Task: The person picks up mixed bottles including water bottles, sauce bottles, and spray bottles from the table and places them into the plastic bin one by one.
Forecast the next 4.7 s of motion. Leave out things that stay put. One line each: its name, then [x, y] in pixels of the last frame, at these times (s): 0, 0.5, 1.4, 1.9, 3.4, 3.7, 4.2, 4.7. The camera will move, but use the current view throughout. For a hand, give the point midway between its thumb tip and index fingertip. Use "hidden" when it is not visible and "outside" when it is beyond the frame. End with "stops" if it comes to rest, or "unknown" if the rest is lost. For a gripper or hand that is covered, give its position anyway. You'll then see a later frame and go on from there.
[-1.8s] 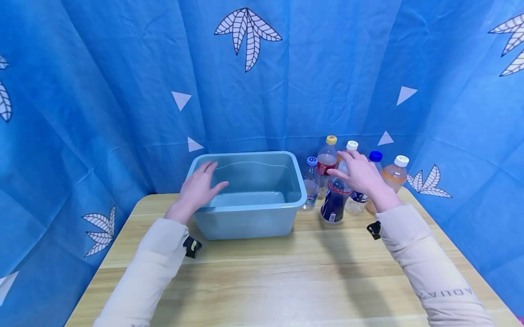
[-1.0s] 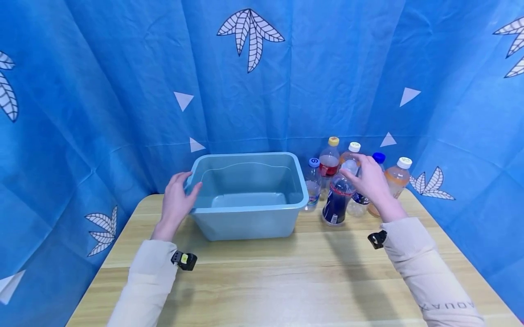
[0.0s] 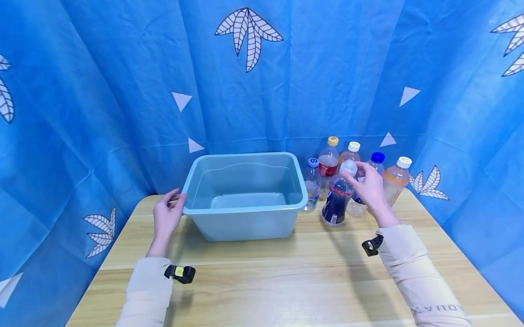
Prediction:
sports drink bottle with dark blue label and clear cap: [338, 197] [338, 197] [339, 196] [341, 196] [324, 153] [308, 148] [283, 149] [260, 154]
right hand: [347, 167] [346, 168] [348, 167] [348, 166] [333, 110] [315, 105] [284, 108] [258, 115]

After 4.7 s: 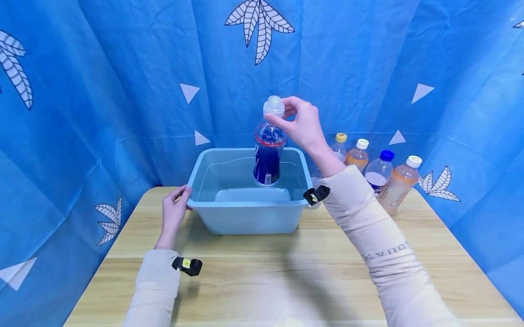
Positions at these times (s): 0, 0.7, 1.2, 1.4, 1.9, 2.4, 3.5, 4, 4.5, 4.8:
sports drink bottle with dark blue label and clear cap: [269, 148] [250, 155] [240, 157] [238, 157] [232, 160] [233, 165] [232, 175] stops
right hand: [268, 109] [245, 122] [233, 125] [232, 127] [226, 133] [226, 138] [224, 149] [223, 149] [226, 144] [227, 142]

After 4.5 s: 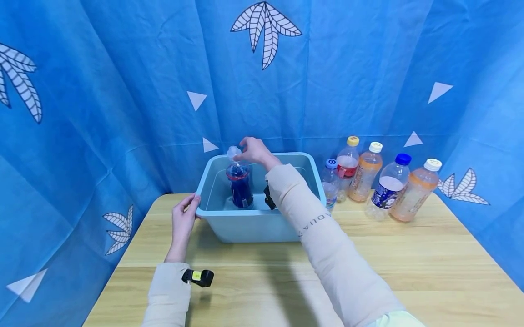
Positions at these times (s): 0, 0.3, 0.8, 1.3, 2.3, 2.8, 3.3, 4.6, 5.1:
right hand: [234, 150] [235, 148] [242, 145] [257, 144] [295, 156] [314, 161] [326, 163] stops

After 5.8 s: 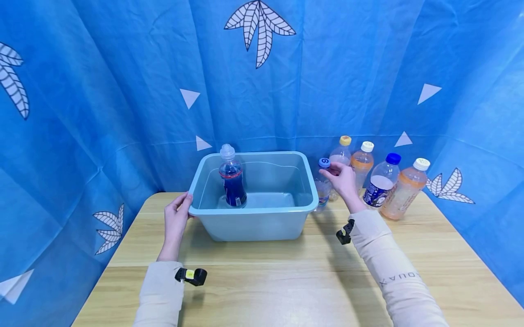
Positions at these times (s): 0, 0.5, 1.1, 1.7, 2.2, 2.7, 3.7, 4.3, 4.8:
small clear water bottle with light blue cap: [323, 185] [323, 185] [327, 185] [329, 182] [333, 179] [334, 173] [334, 162] [324, 155] [309, 151]
right hand: [322, 167] [323, 167] [329, 166] [335, 161] [338, 157] [341, 150] [343, 135] [332, 127] [317, 124]

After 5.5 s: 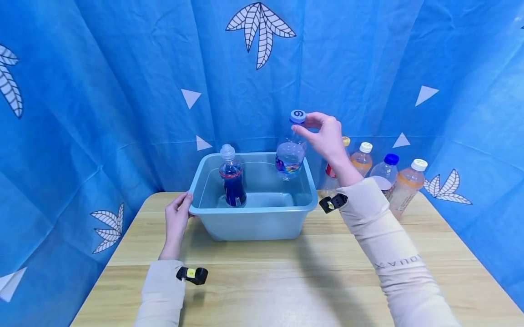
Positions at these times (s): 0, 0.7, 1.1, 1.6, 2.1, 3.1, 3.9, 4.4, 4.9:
small clear water bottle with light blue cap: [291, 149] [276, 151] [270, 153] [266, 158] [266, 163] [262, 167] [259, 175] [259, 180] [260, 183]
right hand: [293, 122] [275, 121] [268, 124] [263, 131] [263, 136] [257, 143] [256, 152] [257, 157] [258, 161]

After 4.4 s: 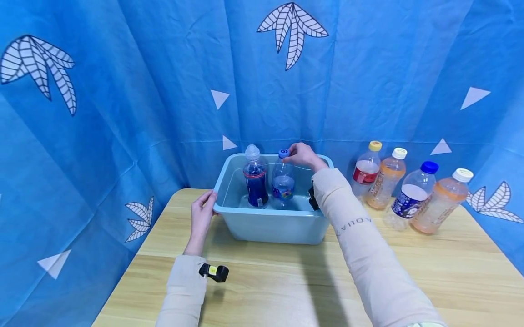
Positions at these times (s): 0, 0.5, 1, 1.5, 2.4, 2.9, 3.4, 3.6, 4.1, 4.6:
right hand: [282, 158] [282, 162] [282, 162] [282, 161] [289, 147] [296, 148] [310, 153] [315, 154] [331, 157] [346, 160]

